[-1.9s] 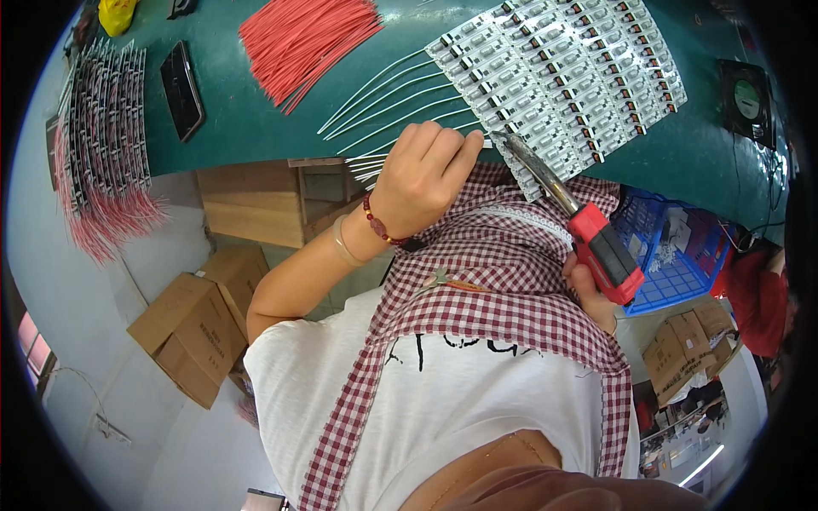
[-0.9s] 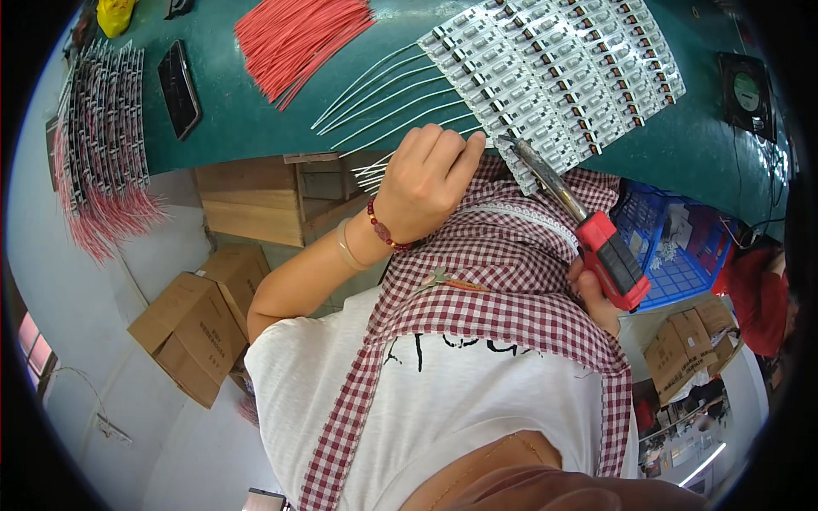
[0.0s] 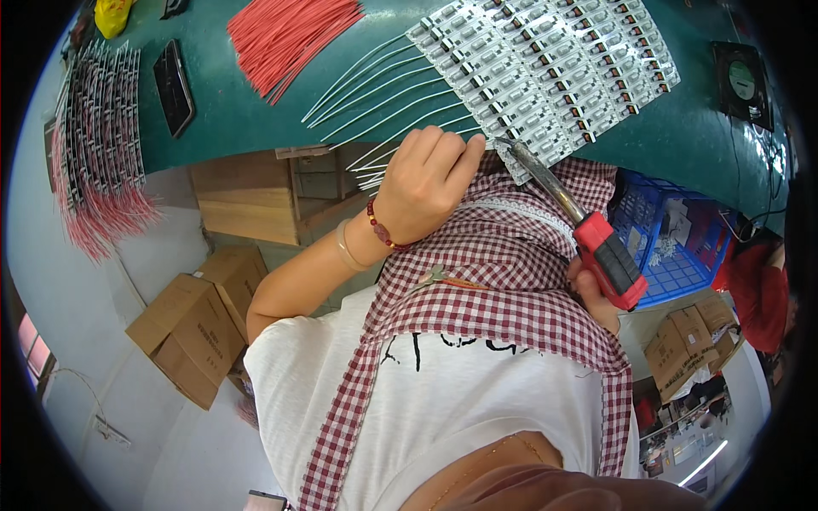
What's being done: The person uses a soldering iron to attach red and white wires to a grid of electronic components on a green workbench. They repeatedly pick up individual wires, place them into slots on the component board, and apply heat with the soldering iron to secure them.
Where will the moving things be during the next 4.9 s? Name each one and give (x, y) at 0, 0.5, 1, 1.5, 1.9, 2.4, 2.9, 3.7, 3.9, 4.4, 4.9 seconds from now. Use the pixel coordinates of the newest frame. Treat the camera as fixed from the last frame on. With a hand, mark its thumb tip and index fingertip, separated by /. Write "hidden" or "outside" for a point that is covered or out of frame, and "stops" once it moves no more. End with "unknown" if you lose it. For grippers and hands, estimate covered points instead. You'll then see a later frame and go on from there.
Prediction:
small bunch of white wires: (373, 176) (373, 176) (368, 168) (378, 184) (378, 184) (376, 182) (370, 184) (388, 196) (390, 195) (388, 194) (391, 207)
left hand: (457, 162)/(482, 138) (460, 161)/(482, 137) (457, 161)/(481, 136) (460, 175)/(486, 149) (459, 171)/(484, 147) (458, 168)/(481, 146) (452, 165)/(474, 145) (469, 177)/(492, 159) (471, 173)/(494, 155) (469, 170)/(491, 152) (475, 183)/(493, 172)

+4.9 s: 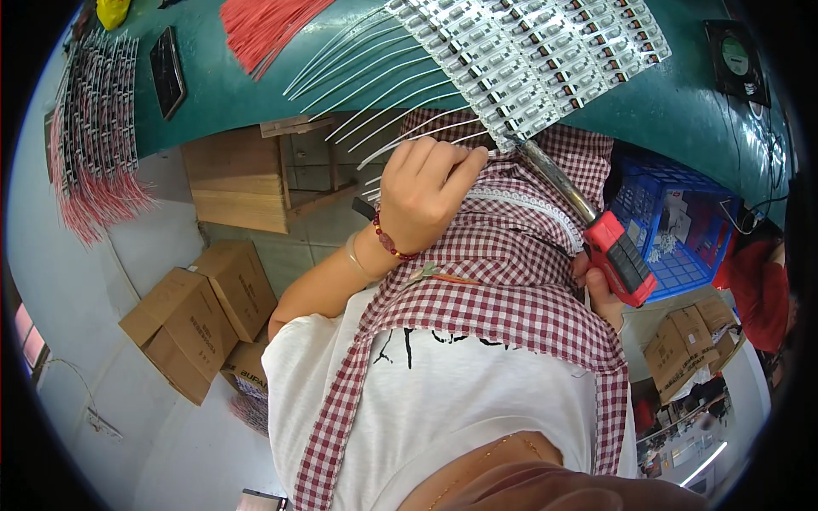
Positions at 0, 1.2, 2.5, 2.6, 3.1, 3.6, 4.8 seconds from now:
red soldering iron gun: (606, 236) (592, 239) (590, 239) (591, 239) (599, 239) (591, 231) (620, 220)
small bunch of white wires: (374, 189) (378, 193) (379, 194) (378, 195) (377, 195) (371, 157) (442, 116)
left hand: (462, 165)/(480, 152) (465, 156)/(483, 145) (464, 154)/(481, 143) (465, 155)/(481, 144) (464, 152)/(477, 143) (459, 141)/(462, 136) (425, 116)/(425, 114)
right hand: (576, 270)/(580, 257) (569, 265)/(575, 253) (569, 262)/(574, 251) (571, 263)/(575, 251) (572, 262)/(577, 253) (567, 257)/(573, 246) (597, 255)/(587, 230)

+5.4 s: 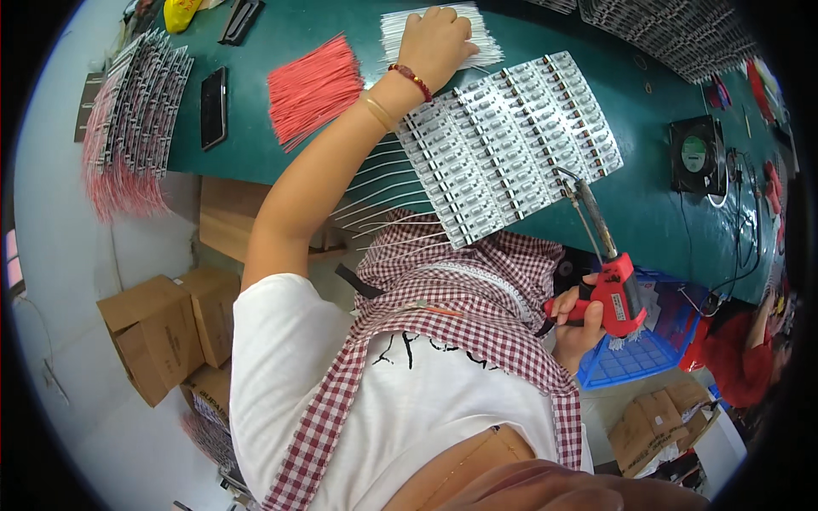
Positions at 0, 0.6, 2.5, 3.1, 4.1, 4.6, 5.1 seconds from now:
red soldering iron gun: (616, 278) (630, 245) (640, 233) (636, 236) (630, 229) (626, 234) (540, 205)
small bunch of red wires: hidden (330, 81) (348, 114) (397, 74) (399, 69) (373, 94) (327, 175)
left hand: (472, 47)/(462, 38) (338, 79)/(336, 75) (333, 109)/(341, 104) (385, 83)/(384, 82) (382, 83)/(382, 81) (357, 107)/(367, 100) (391, 161)/(403, 139)
right hand: (601, 304)/(590, 275) (620, 272)/(602, 242) (643, 252)/(615, 229) (638, 260)/(608, 236) (632, 253)/(601, 231) (627, 261)/(594, 235) (527, 237)/(521, 220)

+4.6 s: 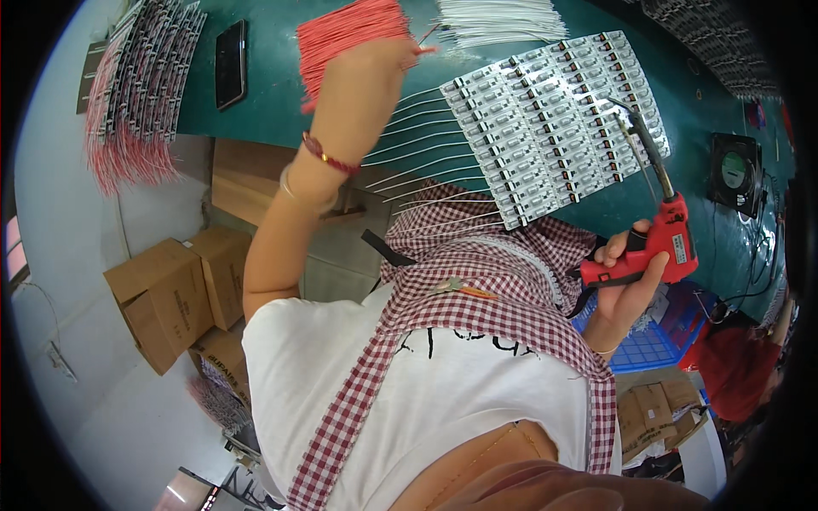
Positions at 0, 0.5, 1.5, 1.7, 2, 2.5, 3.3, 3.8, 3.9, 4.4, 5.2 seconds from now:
red soldering iron gun: (668, 227) (592, 187) (589, 209) (596, 216) (586, 220) (585, 233) (585, 241) (581, 247) (580, 248) (597, 251) (591, 258)
small bunch of red wires: (421, 51) (363, 136) (376, 140) (375, 132) (381, 147) (383, 147) (386, 151) (387, 151) (389, 152) (386, 152) (389, 162)
left hand: (403, 63)/(414, 57) (435, 125)/(451, 102) (459, 132)/(463, 114) (455, 132)/(465, 111) (454, 148)/(476, 124) (456, 148)/(477, 125) (460, 158)/(483, 134) (461, 158)/(484, 135) (462, 159)/(484, 135) (462, 155)/(484, 134) (464, 164)/(488, 143)
right hand: (668, 255)/(638, 223) (581, 220)/(568, 200) (564, 240)/(571, 222) (571, 248)/(574, 223) (566, 252)/(568, 232) (553, 263)/(559, 250) (558, 272)/(559, 262) (554, 277)/(558, 263) (554, 276)/(558, 264) (566, 280)/(563, 271) (559, 285)/(561, 276)

